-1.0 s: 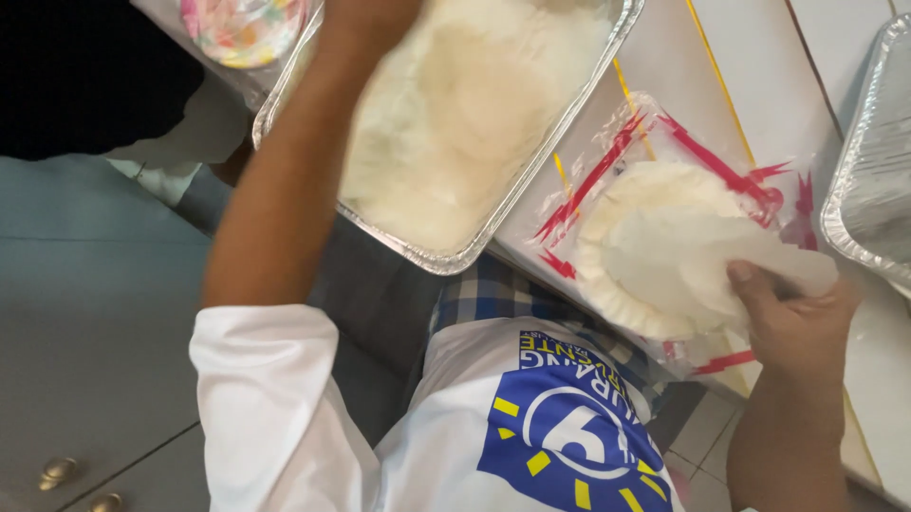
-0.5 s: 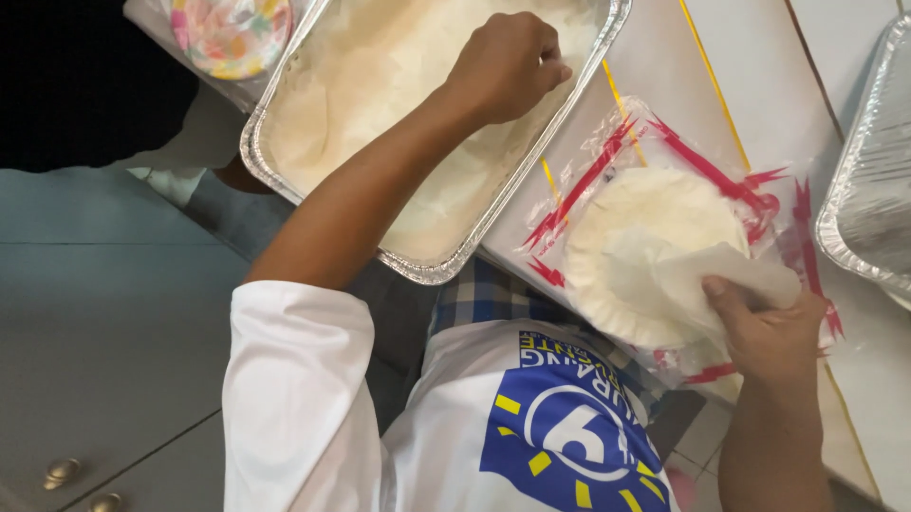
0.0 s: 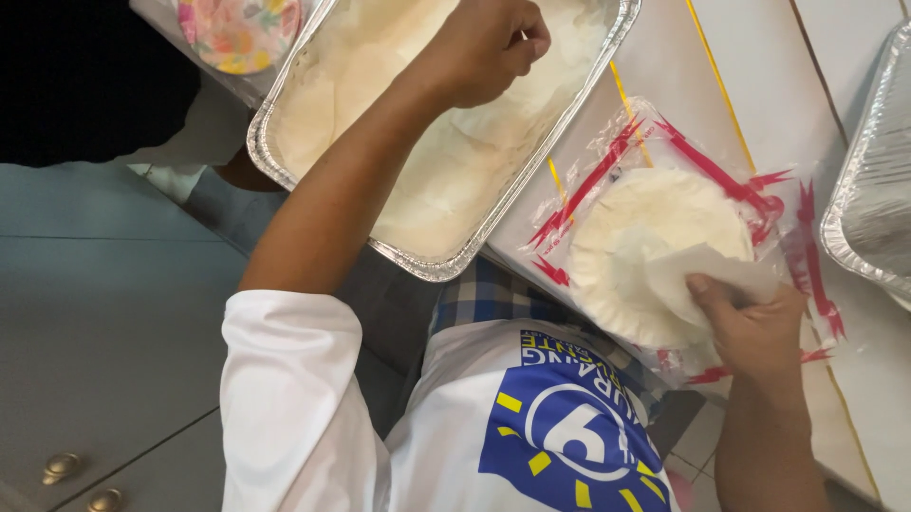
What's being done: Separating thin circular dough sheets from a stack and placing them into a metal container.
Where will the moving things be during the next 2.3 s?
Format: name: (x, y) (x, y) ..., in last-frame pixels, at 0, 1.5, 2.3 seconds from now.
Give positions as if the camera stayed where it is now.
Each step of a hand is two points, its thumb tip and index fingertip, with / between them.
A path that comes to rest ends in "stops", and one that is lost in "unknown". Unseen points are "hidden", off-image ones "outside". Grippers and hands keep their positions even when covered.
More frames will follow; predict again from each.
bunch of thin translucent dough sheets: (700, 287) (788, 330) (812, 379)
left hand: (525, 50)/(532, 63) (664, 271)/(644, 271) (693, 313)/(744, 294)
right hand: (695, 277)/(706, 260) (819, 333)/(819, 334) (845, 393)/(832, 366)

